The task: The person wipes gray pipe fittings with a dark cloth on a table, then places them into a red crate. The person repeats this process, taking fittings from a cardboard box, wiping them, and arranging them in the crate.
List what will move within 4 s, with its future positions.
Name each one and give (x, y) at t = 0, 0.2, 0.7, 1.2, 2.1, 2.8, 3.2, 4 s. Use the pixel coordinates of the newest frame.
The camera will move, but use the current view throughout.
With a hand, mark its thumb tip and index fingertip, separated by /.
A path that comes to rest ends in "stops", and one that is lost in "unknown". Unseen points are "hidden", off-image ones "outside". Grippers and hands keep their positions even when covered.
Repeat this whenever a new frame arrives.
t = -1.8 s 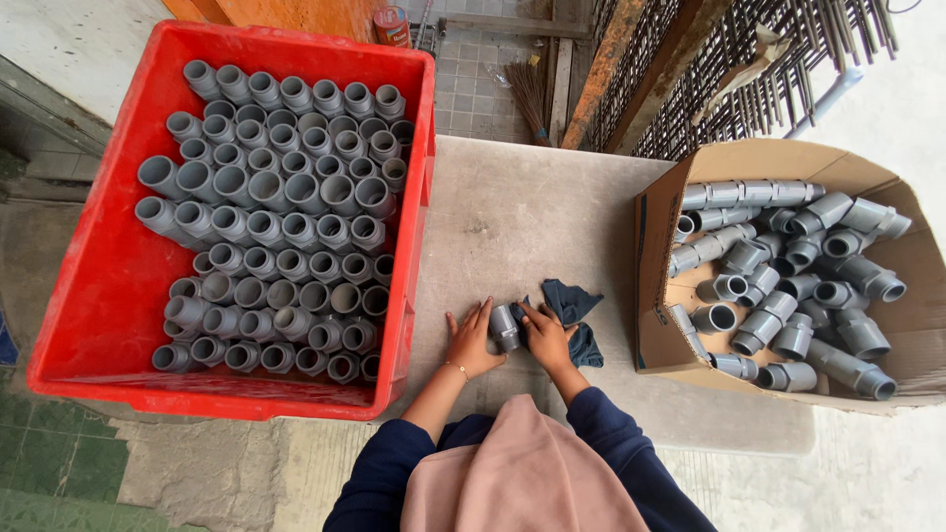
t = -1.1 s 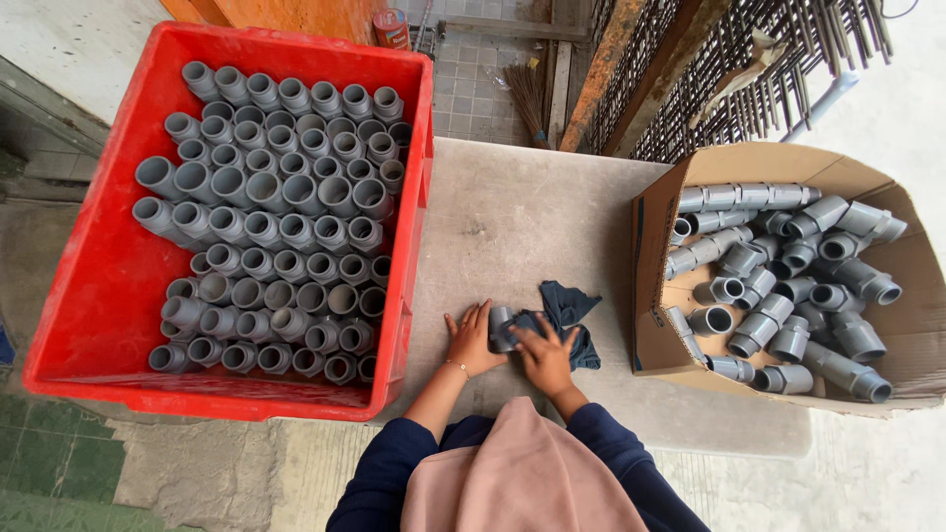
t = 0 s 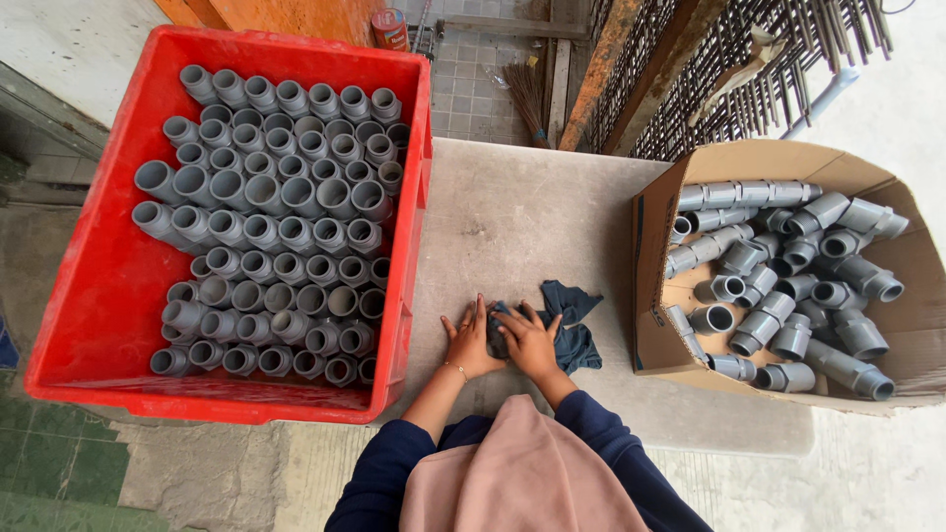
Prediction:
right hand: (499, 326)/(492, 313) (516, 309)/(512, 298) (503, 347)/(494, 334) (517, 344)/(507, 330) (514, 342)/(504, 327) (510, 345)/(499, 329) (514, 352)/(499, 339) (511, 356)/(498, 341)

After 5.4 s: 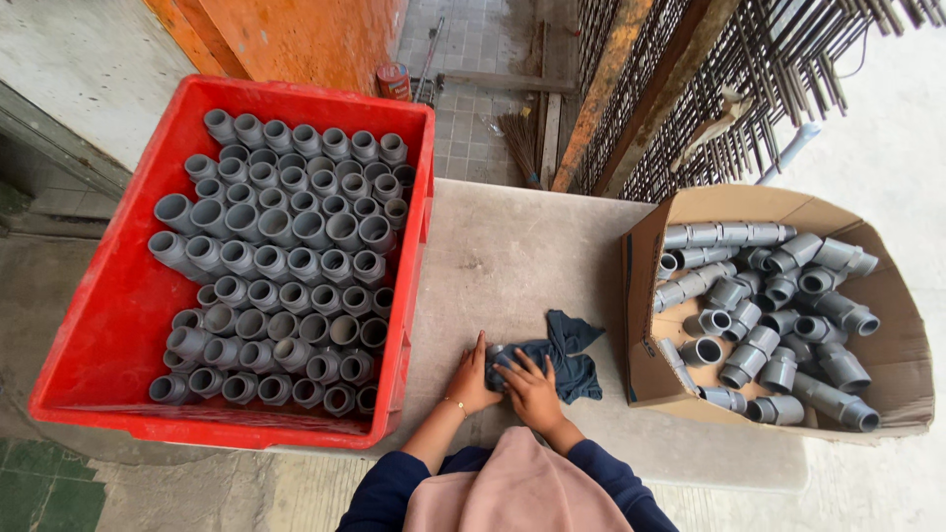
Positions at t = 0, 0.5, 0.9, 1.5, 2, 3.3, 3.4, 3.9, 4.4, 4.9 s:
right hand: (503, 382)/(492, 366) (505, 383)/(492, 367) (518, 375)/(508, 358) (516, 363)/(510, 346) (492, 369)/(492, 356) (518, 368)/(515, 355) (515, 367)/(511, 351) (504, 376)/(495, 361) (515, 351)/(515, 343) (499, 367)/(497, 354)

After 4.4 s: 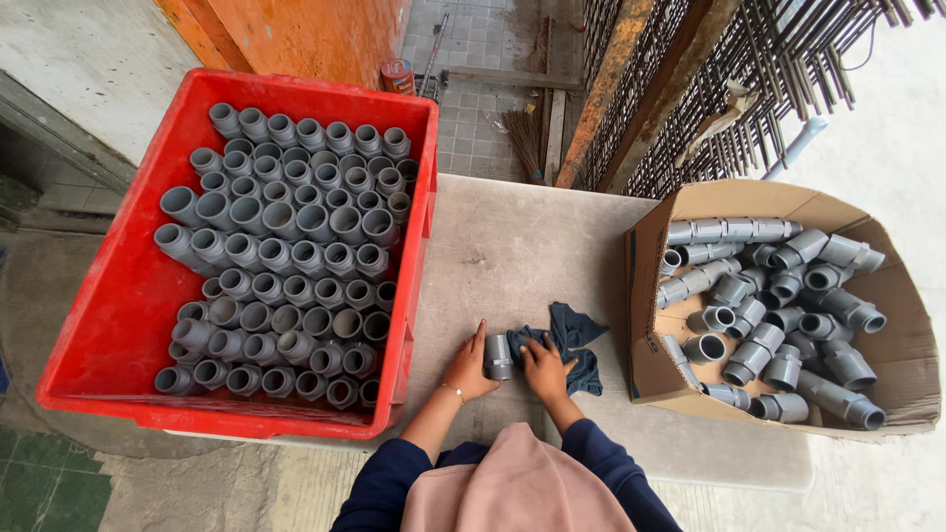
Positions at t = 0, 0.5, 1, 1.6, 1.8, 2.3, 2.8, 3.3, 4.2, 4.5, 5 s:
gray pipe fitting: (498, 356) (492, 354) (496, 351) (496, 357) (496, 356) (494, 358) (493, 354) (492, 355) (449, 356) (264, 343) (186, 314)
dark cloth: (568, 346) (565, 345) (558, 345) (565, 344) (568, 343) (568, 346) (559, 345) (558, 343) (542, 342) stops
left hand: (498, 383)/(484, 317) (500, 381)/(479, 316) (499, 381)/(486, 315) (501, 387)/(487, 316) (500, 387)/(487, 316) (499, 390)/(480, 320) (499, 388)/(487, 318) (497, 387)/(481, 319) (454, 410)/(415, 336) (267, 392)/(181, 339) (162, 362)/(115, 295)
right hand: (519, 345)/(519, 337) (503, 361)/(501, 347) (500, 372)/(499, 359) (499, 330)/(502, 331) (509, 331)/(511, 330) (507, 335)/(510, 331) (496, 382)/(492, 372) (505, 383)/(501, 373) (447, 386)/(457, 321) (259, 378)/(257, 311) (173, 320)/(188, 283)

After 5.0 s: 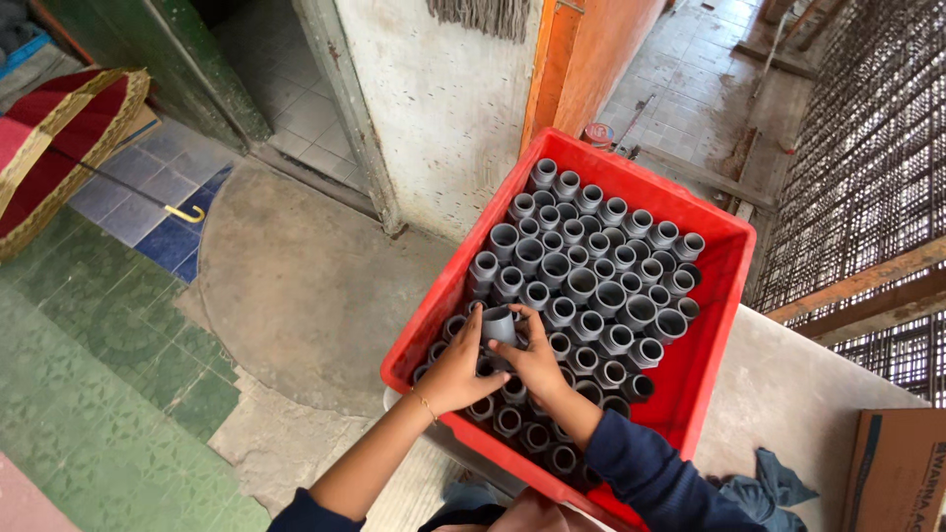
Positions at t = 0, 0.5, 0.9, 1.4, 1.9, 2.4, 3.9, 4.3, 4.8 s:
gray pipe fitting: (500, 334) (484, 301) (477, 293) (476, 300) stops
left hand: (506, 383)/(480, 305) (482, 348)/(465, 284) (484, 369)/(465, 306) (455, 361)/(471, 314) (460, 338)/(470, 312) (461, 330)/(471, 308) outside outside outside
right hand: (497, 339)/(512, 309) (475, 318)/(486, 279) (471, 306)/(472, 289) (480, 317)/(476, 294) (488, 324)/(476, 299) (505, 349)/(485, 312) outside outside outside

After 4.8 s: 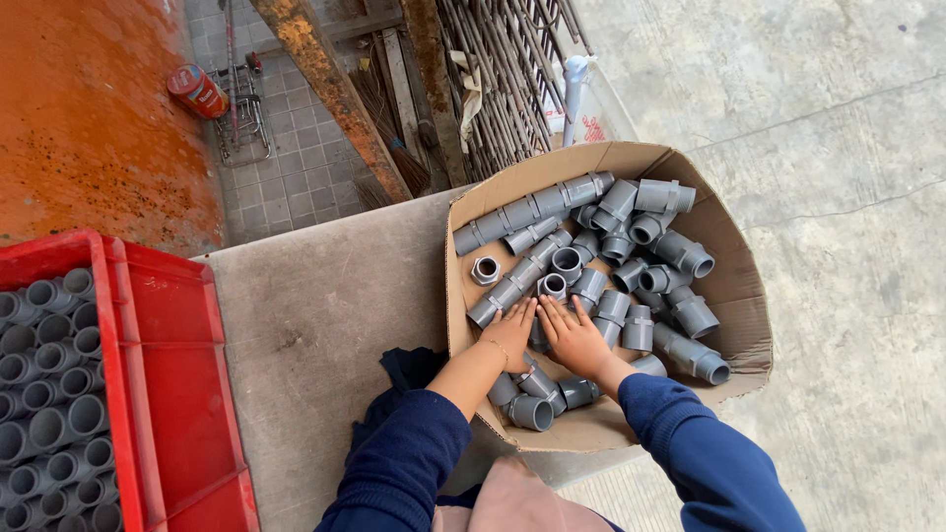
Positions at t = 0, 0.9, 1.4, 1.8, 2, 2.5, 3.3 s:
dark cloth: (396, 387) (412, 388) (437, 399) (425, 414) (423, 415) (427, 411) (431, 409)
gray pipe fitting: (538, 332) (318, 456) (331, 469) stops
left hand: (531, 371)/(533, 301) (333, 484)/(291, 435) (350, 495)/(317, 445) (348, 499)/(323, 443) (347, 500)/(322, 441) (345, 502)/(315, 440) (341, 501)/(310, 446)
right hand: (548, 353)/(537, 306) (377, 478)/(348, 450) (361, 450)/(351, 436) (339, 454)/(337, 434) (325, 461)/(328, 440) (341, 454)/(339, 433) (346, 455)/(346, 439)

